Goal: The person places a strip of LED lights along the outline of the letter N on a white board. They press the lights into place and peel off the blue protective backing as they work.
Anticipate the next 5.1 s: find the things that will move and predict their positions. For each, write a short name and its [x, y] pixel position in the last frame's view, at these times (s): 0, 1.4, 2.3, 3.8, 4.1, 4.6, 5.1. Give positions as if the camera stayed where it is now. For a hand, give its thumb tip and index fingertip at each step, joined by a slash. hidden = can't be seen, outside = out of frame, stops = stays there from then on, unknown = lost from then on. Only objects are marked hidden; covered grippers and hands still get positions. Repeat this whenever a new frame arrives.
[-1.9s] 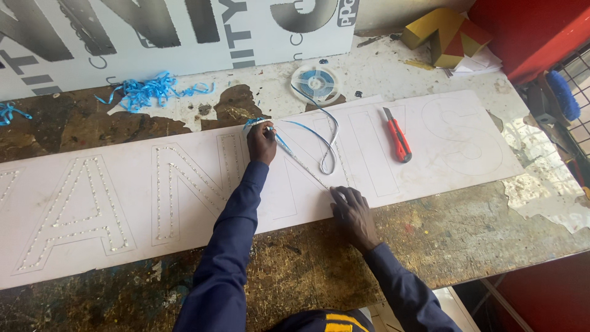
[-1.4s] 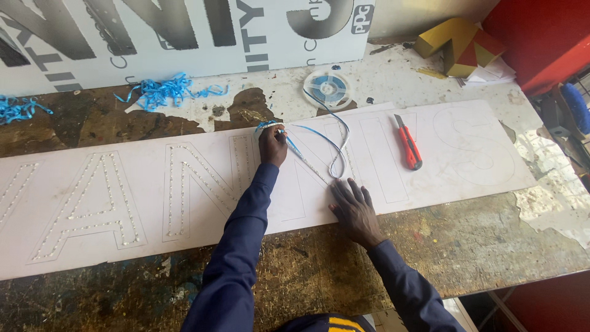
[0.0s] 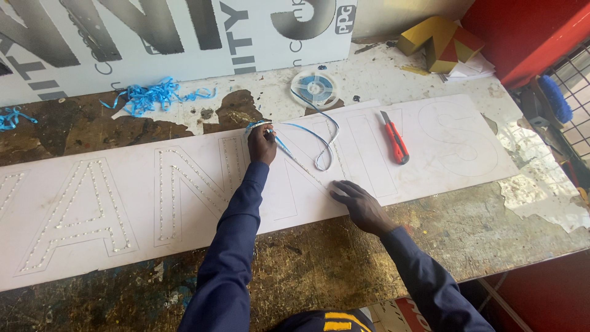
white LED light strip: [300, 164] [290, 156] [283, 149] [277, 144] [285, 148] stops
blue backing tape ribbon: [257, 125] [269, 131] [267, 129] [212, 113] stops
left hand: [269, 133]/[272, 127] [272, 132]/[271, 127] [271, 129]/[269, 125] [262, 125]/[266, 122] [284, 147]/[288, 142] [281, 146]/[282, 143] [281, 144]/[282, 143]
right hand: [345, 199]/[330, 194] [307, 189]/[303, 169] [298, 177]/[294, 160] [296, 176]/[293, 158] [296, 175]/[294, 157] [295, 174]/[292, 156] [290, 169]/[288, 151]

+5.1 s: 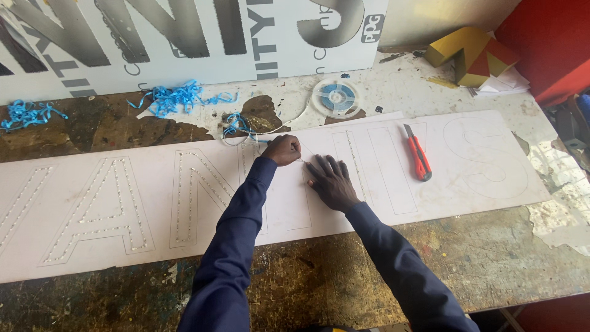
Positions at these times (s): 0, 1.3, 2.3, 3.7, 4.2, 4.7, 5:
left hand: [299, 154]/[300, 153] [301, 161]/[298, 160] [295, 160]/[292, 161] [294, 159]/[290, 160] [292, 165]/[290, 160] stops

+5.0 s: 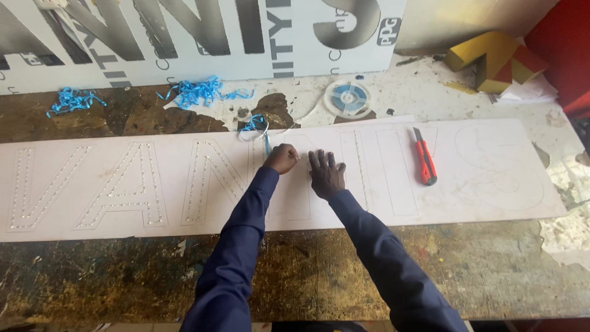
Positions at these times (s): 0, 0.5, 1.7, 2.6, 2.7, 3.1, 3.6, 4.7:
blue backing tape ribbon: [255, 124] [255, 124] [255, 124] [254, 126] [253, 127] [260, 138] stops
right hand: [311, 173]/[308, 154] [309, 169]/[304, 154] [286, 174]/[292, 163] [299, 174]/[303, 166] [299, 171]/[304, 167] [302, 178]/[304, 164] [303, 180]/[306, 166] [300, 182]/[301, 170]

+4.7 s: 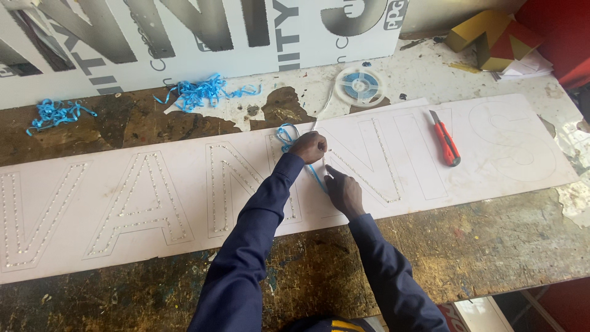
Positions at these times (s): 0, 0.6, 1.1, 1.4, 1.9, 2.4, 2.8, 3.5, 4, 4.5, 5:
white LED light strip: [324, 160] [325, 165] [324, 166] [325, 166] [328, 167] [326, 169] [326, 170] [328, 177] stops
blue backing tape ribbon: [287, 137] [287, 140] [288, 142] [289, 142] [291, 141] [290, 142] [289, 143] [293, 151] [291, 150] [288, 154] [291, 160]
left hand: [321, 151]/[325, 152] [322, 151]/[326, 154] [319, 152]/[326, 155] [324, 155]/[327, 155] [328, 156]/[328, 155] [327, 157]/[328, 155] [325, 159]/[324, 154] [327, 161]/[324, 152] [329, 171]/[328, 150] [330, 180]/[327, 160] [330, 179]/[327, 162]
right hand: [328, 178]/[327, 166] [329, 179]/[326, 168] [328, 183]/[324, 171] [330, 185]/[327, 172] [334, 182]/[330, 174] [332, 190]/[327, 178] [332, 189]/[327, 178] [332, 198]/[327, 185] [332, 203]/[330, 187] [331, 204]/[329, 189] [332, 210]/[331, 192]

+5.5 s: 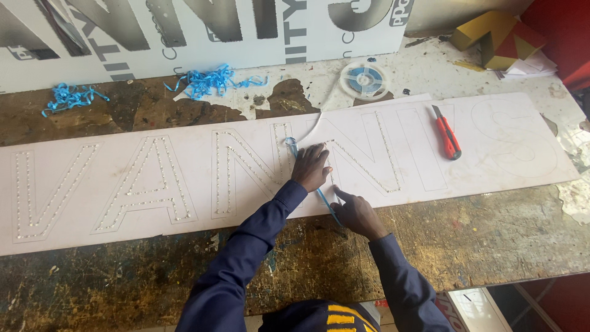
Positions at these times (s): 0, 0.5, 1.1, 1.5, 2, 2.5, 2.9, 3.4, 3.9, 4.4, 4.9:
white LED light strip: [332, 175] [332, 175] [344, 178] [357, 162] [360, 170] [348, 174] [347, 172] [341, 185] [355, 180] [338, 187] [334, 177]
blue backing tape ribbon: [319, 194] [317, 201] [332, 193] [344, 185] [352, 189] [346, 192] [335, 209] [385, 193] [485, 176] [398, 183] [398, 183]
left hand: [331, 168]/[328, 152] [304, 171]/[309, 154] [367, 151]/[372, 136] [369, 149]/[373, 128] [337, 186]/[342, 177] [333, 186]/[341, 176] [353, 204]/[353, 197] [364, 152]/[369, 141] [334, 181]/[331, 175] [335, 172]/[337, 170] [331, 164]/[330, 155]
right hand: [334, 203]/[333, 185] [331, 207]/[334, 187] [345, 202]/[346, 181] [358, 188]/[347, 190] [379, 183]/[378, 173] [347, 198]/[344, 200] [385, 200]/[370, 198] [364, 191]/[349, 190] [547, 184]/[563, 161] [388, 177]/[384, 155] [337, 210]/[335, 184]

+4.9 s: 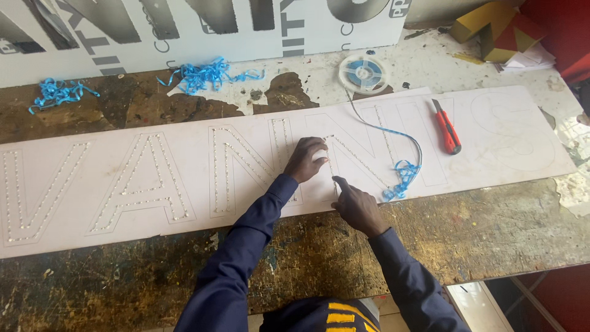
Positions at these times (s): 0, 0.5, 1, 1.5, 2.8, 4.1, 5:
white LED light strip: [332, 172] [332, 174] [331, 174] [331, 172] [331, 178] [334, 188] [339, 196]
left hand: [328, 160]/[327, 150] [331, 160]/[328, 154] [331, 160]/[327, 154] [326, 154]/[327, 154] [333, 168]/[329, 153] [335, 182]/[331, 165] [332, 185]/[332, 179]
right hand: [335, 205]/[332, 180] [342, 198]/[336, 179] [341, 196]/[332, 183] [341, 195]/[333, 185] [338, 198]/[332, 190] [341, 201]/[337, 187] [343, 199]/[344, 187]

